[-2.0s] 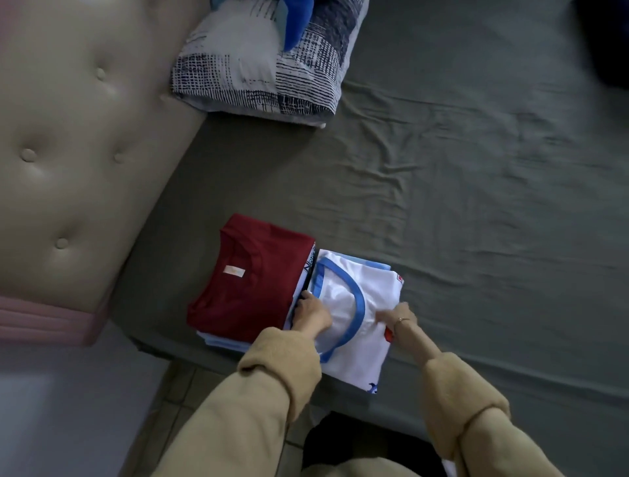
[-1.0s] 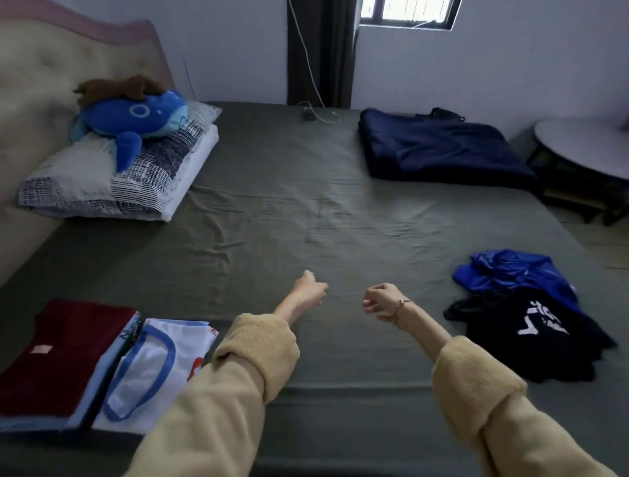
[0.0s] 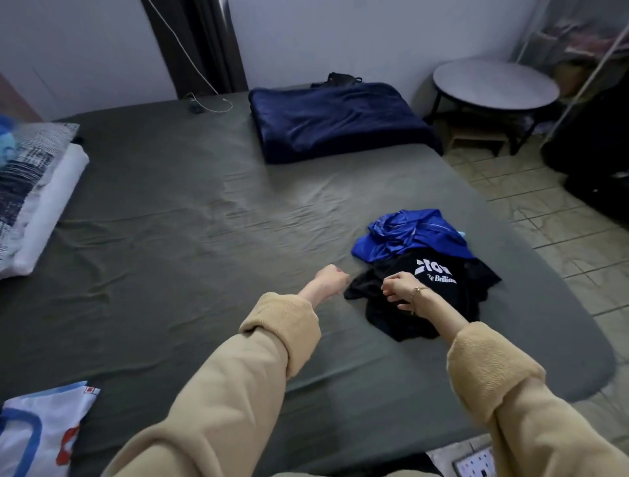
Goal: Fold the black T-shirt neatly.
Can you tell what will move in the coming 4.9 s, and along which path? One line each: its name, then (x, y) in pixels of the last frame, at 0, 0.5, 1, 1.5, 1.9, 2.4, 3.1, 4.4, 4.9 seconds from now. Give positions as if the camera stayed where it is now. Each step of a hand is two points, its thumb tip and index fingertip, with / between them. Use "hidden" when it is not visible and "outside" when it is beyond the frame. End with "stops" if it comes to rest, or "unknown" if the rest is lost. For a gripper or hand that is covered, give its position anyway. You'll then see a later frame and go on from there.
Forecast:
black T-shirt with white print: (425, 289) (425, 289) (418, 300) (415, 286) (355, 243) (235, 231) (232, 275) (224, 304) (227, 312)
left hand: (348, 278)/(350, 283) (405, 273)/(392, 263) (410, 262)/(414, 266) (408, 250)/(411, 247) (347, 157)/(346, 170) (168, 102)/(181, 105) (188, 259)/(189, 239) (141, 256)/(155, 254) (189, 323)/(195, 320)
right hand: (384, 286)/(379, 287) (441, 292)/(435, 290) (433, 290)/(434, 294) (429, 224)/(424, 218) (350, 217)/(359, 192) (283, 217)/(277, 217) (206, 205)/(215, 220) (248, 237)/(255, 235) (262, 309)/(263, 312)

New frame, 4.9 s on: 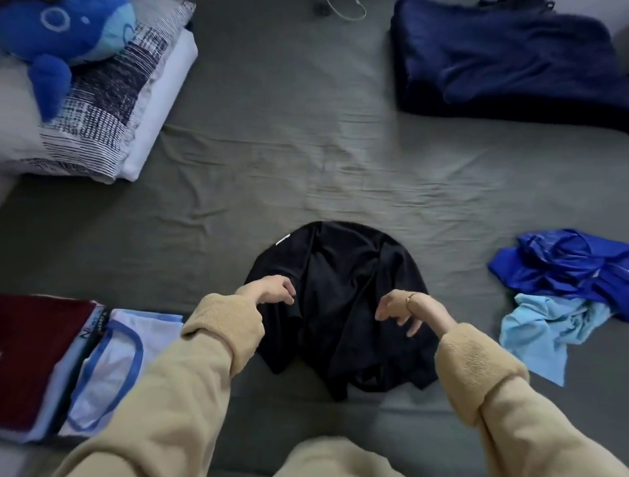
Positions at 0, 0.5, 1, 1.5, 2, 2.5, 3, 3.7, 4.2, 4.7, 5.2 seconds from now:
black T-shirt with white print: (336, 305) (338, 299) (344, 292) (393, 307) (413, 330) (487, 355) (526, 320) (447, 290) (350, 299) (312, 327) (325, 431)
left hand: (292, 303)/(296, 298) (265, 294)/(268, 293) (329, 301)/(335, 285) (375, 298)/(386, 291) (439, 211)/(427, 232) (517, 247)/(498, 249) (392, 220)/(378, 215) (241, 121)/(251, 87) (138, 162)/(156, 147) (154, 198)/(165, 228) (236, 314)/(223, 341)
right hand: (380, 319)/(377, 320) (353, 321)/(357, 314) (386, 270)/(384, 263) (443, 249)/(434, 223) (437, 275)/(445, 253) (560, 218)/(563, 219) outside outside/(616, 169) (508, 233)/(501, 221) (523, 233)/(507, 246) (460, 327)/(468, 361)

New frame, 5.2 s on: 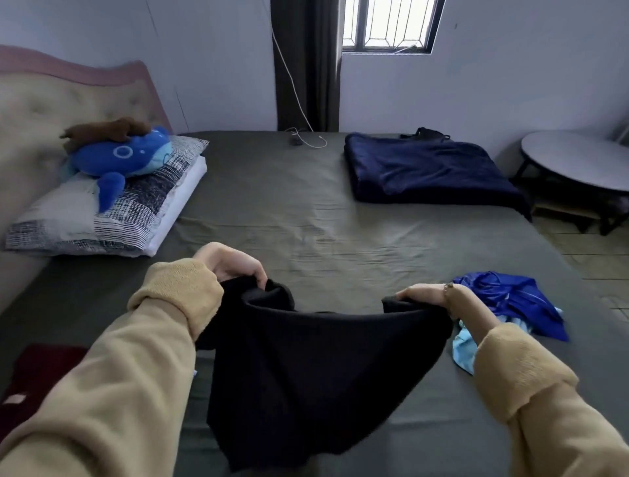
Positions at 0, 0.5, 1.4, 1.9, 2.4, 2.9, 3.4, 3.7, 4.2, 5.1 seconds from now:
black T-shirt with white print: (314, 374) (328, 313) (318, 330) (316, 321) (315, 317) (315, 317) (310, 309) (310, 304) (310, 284) (335, 243)
left hand: (255, 296)/(249, 306) (257, 231)/(252, 231) (294, 390)/(272, 360) (240, 346)/(242, 341) (261, 372)/(259, 362) (273, 369)/(263, 342) (243, 354)/(244, 340) (256, 329)/(229, 331) (227, 275)/(233, 273) (242, 177)/(240, 187)
right hand: (393, 301)/(399, 320) (398, 240)/(399, 244) (361, 388)/(380, 372) (384, 361)/(391, 361) (394, 350)/(393, 348) (353, 365)/(381, 372) (378, 347)/(381, 350) (363, 298)/(368, 306) (369, 280)/(374, 275) (461, 221)/(453, 218)

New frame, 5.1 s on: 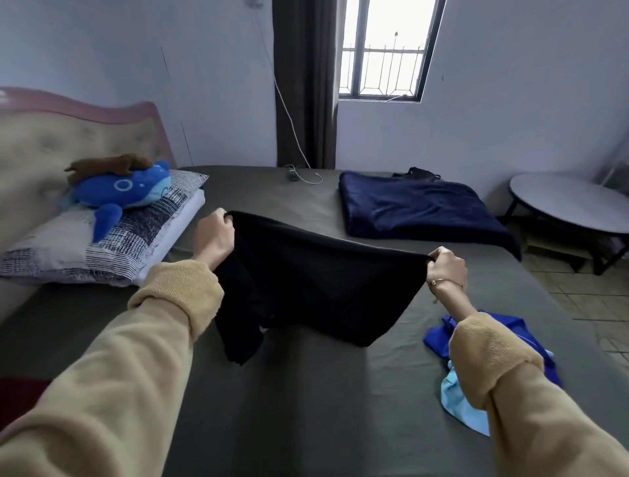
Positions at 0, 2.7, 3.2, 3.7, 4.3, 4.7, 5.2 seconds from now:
black T-shirt with white print: (314, 280) (341, 388) (341, 393) (347, 365) (359, 363) (360, 364) (336, 375)
left hand: (226, 215)/(224, 223) outside (318, 390)/(322, 392) (334, 313)/(333, 303) (342, 303)/(336, 303) (340, 300)/(337, 304) (292, 333)/(291, 319)
right hand: (438, 261)/(431, 258) outside (411, 399)/(412, 398) (405, 312)/(410, 313) (406, 307)/(407, 305) (407, 306)/(412, 306) (364, 329)/(359, 327)

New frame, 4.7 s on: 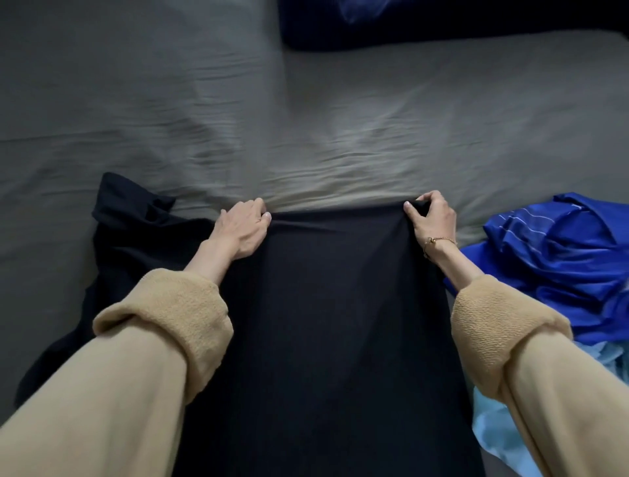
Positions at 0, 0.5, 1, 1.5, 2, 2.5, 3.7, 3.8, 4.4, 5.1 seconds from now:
black T-shirt with white print: (310, 334) (256, 376) (260, 423) (199, 458) (187, 459) (175, 433) (145, 425) (129, 430) (137, 392) (113, 396)
left hand: (265, 210)/(261, 218) (151, 308)/(147, 277) (35, 404)/(50, 391) outside outside outside outside outside outside outside
right hand: (407, 202)/(418, 201) (312, 276)/(302, 272) outside outside outside (52, 388)/(44, 400) (54, 310)/(45, 302) (30, 289)/(17, 283) (19, 300)/(10, 274) outside

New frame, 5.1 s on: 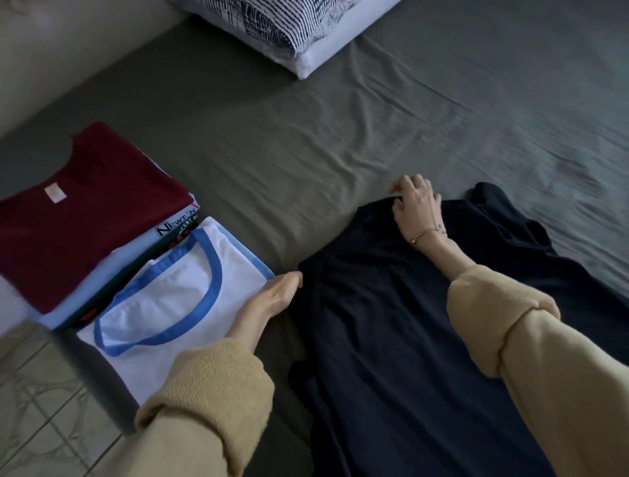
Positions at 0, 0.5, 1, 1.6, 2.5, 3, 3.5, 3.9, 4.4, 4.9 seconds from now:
black T-shirt with white print: (447, 344) (490, 404) (473, 456) (481, 453) outside outside outside outside (489, 450) (487, 456)
left hand: (297, 281)/(304, 291) (331, 328)/(305, 299) (297, 375)/(293, 344) (287, 395)/(280, 352) (240, 422)/(238, 411) outside/(248, 461) outside outside/(225, 476) outside (275, 341)/(272, 352)
right hand: (401, 202)/(392, 193) (303, 394)/(325, 378) (273, 459)/(269, 463) outside outside outside outside outside outside (336, 452)/(352, 449)

